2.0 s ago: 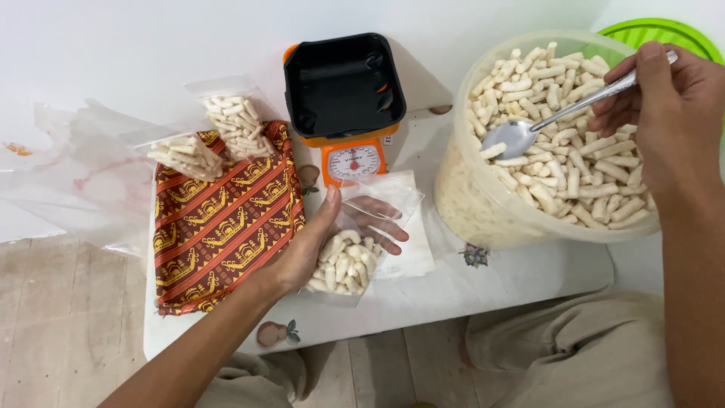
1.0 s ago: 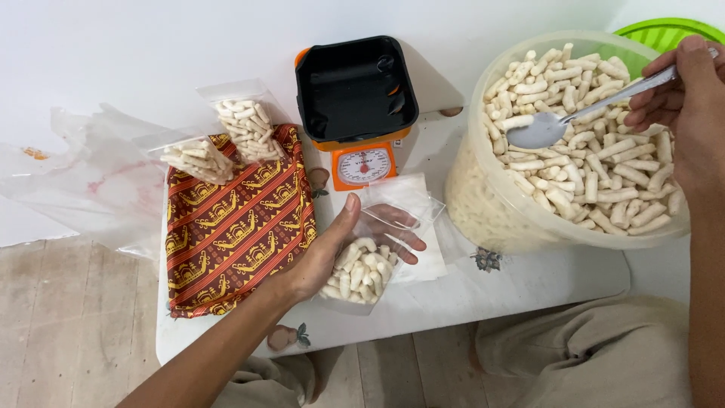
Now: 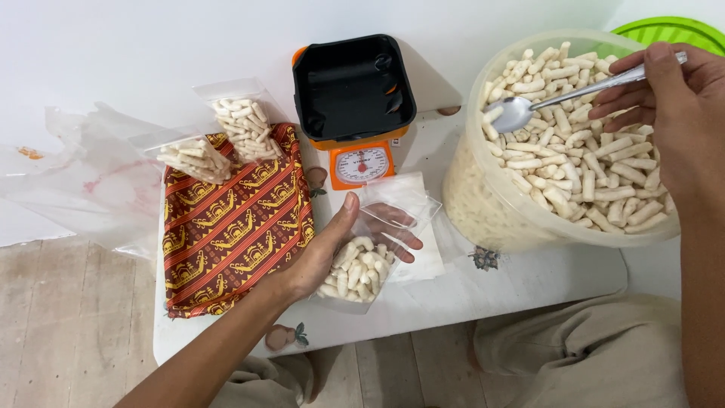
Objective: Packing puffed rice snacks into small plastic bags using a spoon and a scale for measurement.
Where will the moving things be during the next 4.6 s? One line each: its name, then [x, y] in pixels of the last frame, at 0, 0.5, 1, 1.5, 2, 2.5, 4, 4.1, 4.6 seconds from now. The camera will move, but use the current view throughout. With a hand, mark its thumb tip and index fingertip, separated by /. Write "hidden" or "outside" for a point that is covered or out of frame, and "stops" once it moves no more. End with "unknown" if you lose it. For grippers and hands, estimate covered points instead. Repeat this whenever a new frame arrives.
metal spoon: [566, 96] [567, 108] [567, 115] [580, 116] [559, 117] [499, 142] [452, 200] [448, 199] [437, 219]
partly filled clear snack bag: [367, 253] [366, 253] [366, 253] [366, 253] [376, 266] stops
left hand: [351, 197]/[410, 225] [351, 197]/[410, 225] [354, 198]/[410, 227] [355, 199]/[413, 227] [364, 204]/[421, 235] [360, 200]/[422, 236] [374, 212]/[428, 245] stops
right hand: [659, 47]/[621, 66] [661, 49]/[626, 72] [657, 51]/[620, 76] [669, 52]/[633, 76] [662, 47]/[619, 73] [585, 72]/[548, 99] [532, 156]/[508, 166] [522, 158]/[505, 167] [498, 190]/[483, 196]

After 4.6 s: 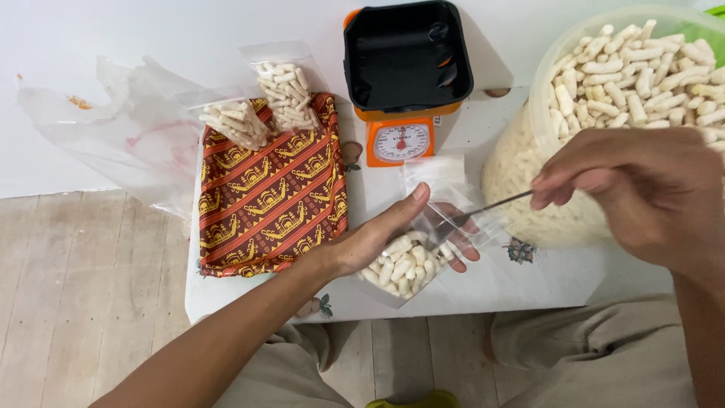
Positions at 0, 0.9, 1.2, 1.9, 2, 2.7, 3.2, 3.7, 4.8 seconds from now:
metal spoon: [493, 206] [487, 211] [489, 214] [487, 206] [497, 192] [491, 206] [495, 198] [688, 74] [651, 93]
partly filled clear snack bag: [419, 248] [417, 247] [417, 247] [411, 243] stops
left hand: [421, 190]/[469, 229] [419, 189]/[469, 223] [421, 189]/[469, 226] [417, 185]/[463, 221] [412, 182]/[459, 214] [417, 186]/[461, 225] [416, 191]/[460, 220] stops
right hand: [571, 179]/[550, 185] [556, 180]/[543, 188] [559, 179]/[542, 188] [571, 173]/[550, 179] [604, 154]/[573, 169] [565, 169]/[551, 180] [562, 167]/[544, 176] outside outside

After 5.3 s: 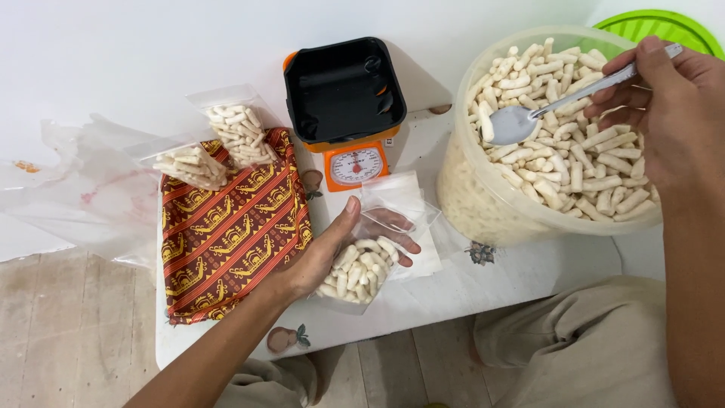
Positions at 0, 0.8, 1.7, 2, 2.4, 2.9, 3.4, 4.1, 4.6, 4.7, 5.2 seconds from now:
metal spoon: [564, 101] [544, 116] [469, 176] [456, 180] [434, 200] [536, 108] [570, 83] [560, 102] [561, 112] [560, 109] [549, 115]
partly filled clear snack bag: [367, 255] [378, 264] [382, 267] [379, 266] [377, 265] [374, 259] [377, 257] [376, 257] [375, 258] [375, 257] [380, 267]
left hand: [355, 202]/[409, 230] [369, 210]/[420, 239] [375, 215]/[420, 250] [371, 212]/[422, 242] [367, 212]/[419, 239] [356, 204]/[418, 232] [359, 204]/[418, 231] [356, 202]/[417, 230] [357, 203]/[417, 230] [356, 203]/[417, 231] [373, 214]/[422, 243]
right hand: [652, 41]/[614, 66] [634, 46]/[595, 73] [518, 123]/[499, 144] [512, 140]/[492, 156] [477, 175]/[462, 188] [659, 52]/[604, 66] [653, 39]/[622, 52] [641, 47]/[607, 70] [634, 54]/[602, 79] [641, 51]/[608, 77] [636, 51]/[600, 78]

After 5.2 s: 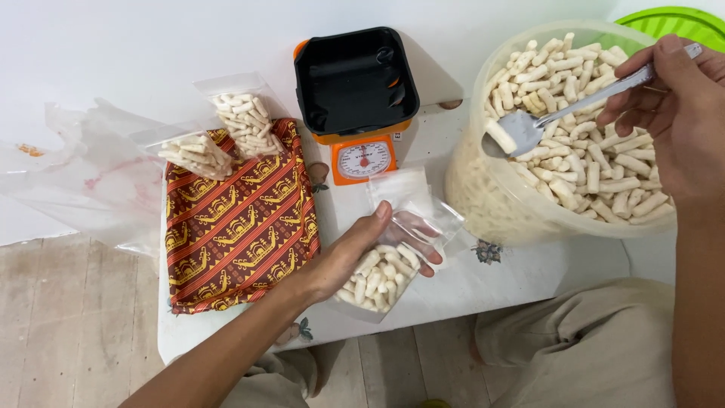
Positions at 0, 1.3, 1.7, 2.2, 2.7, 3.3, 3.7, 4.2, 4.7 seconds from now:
metal spoon: [571, 109] [454, 227] [462, 216] [456, 227] [462, 207] [453, 227] [469, 201] [476, 203] [456, 218]
right hand: [669, 43]/[628, 72] [498, 193]/[487, 208] [522, 173]/[503, 190] [501, 190]/[487, 206] [530, 161]/[507, 181] [500, 194]/[485, 209] [577, 158]/[534, 172] [528, 183]/[519, 195] [507, 183]/[496, 200]

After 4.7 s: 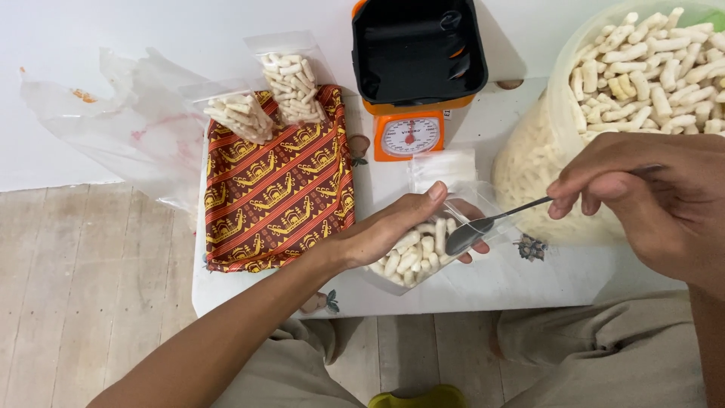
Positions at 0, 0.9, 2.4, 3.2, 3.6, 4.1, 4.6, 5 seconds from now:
metal spoon: [517, 210] [509, 216] [537, 199] [538, 213] [517, 222] [541, 201] [532, 196] [530, 202]
left hand: [440, 188]/[484, 229] [433, 185]/[485, 225] [429, 175]/[475, 216] [449, 199]/[483, 237] [446, 197]/[478, 260] [428, 179]/[478, 220] [429, 179]/[485, 227] [429, 180]/[482, 230]
right hand: [588, 175]/[569, 193] [598, 189]/[568, 204] [635, 171]/[599, 193] [609, 174]/[591, 198] [567, 197]/[558, 210] [669, 175]/[618, 179] [666, 174]/[609, 174] [658, 177]/[599, 188]

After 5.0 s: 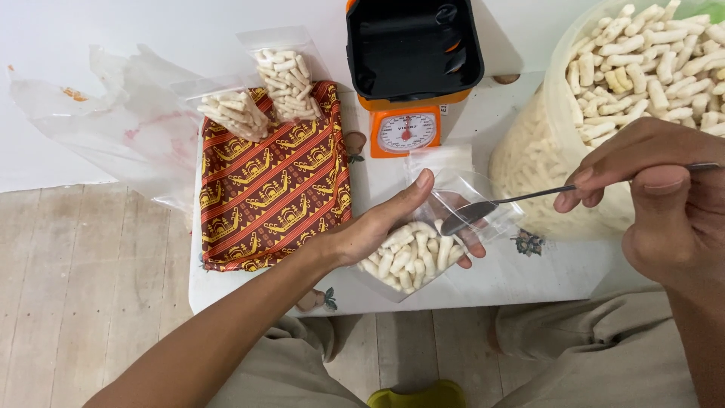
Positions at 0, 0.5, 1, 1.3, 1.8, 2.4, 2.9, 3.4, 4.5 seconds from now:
metal spoon: [526, 197] [517, 207] [636, 86] [723, 38] [694, 65] [690, 67] [644, 106] [542, 182] [517, 198]
partly filled clear snack bag: [426, 243] [429, 250] [426, 230] [429, 232] [426, 233] [427, 236] [434, 249] stops
left hand: [424, 177]/[479, 227] [436, 185]/[484, 236] [416, 168]/[472, 203] [417, 164]/[471, 206] [417, 169]/[471, 209] [418, 169]/[474, 209] [434, 182]/[481, 225] [436, 185]/[487, 230] [430, 173]/[490, 229]
right hand: [654, 171]/[596, 182] [602, 171]/[573, 192] outside outside outside outside outside [620, 117]/[589, 146] [588, 174]/[578, 170]

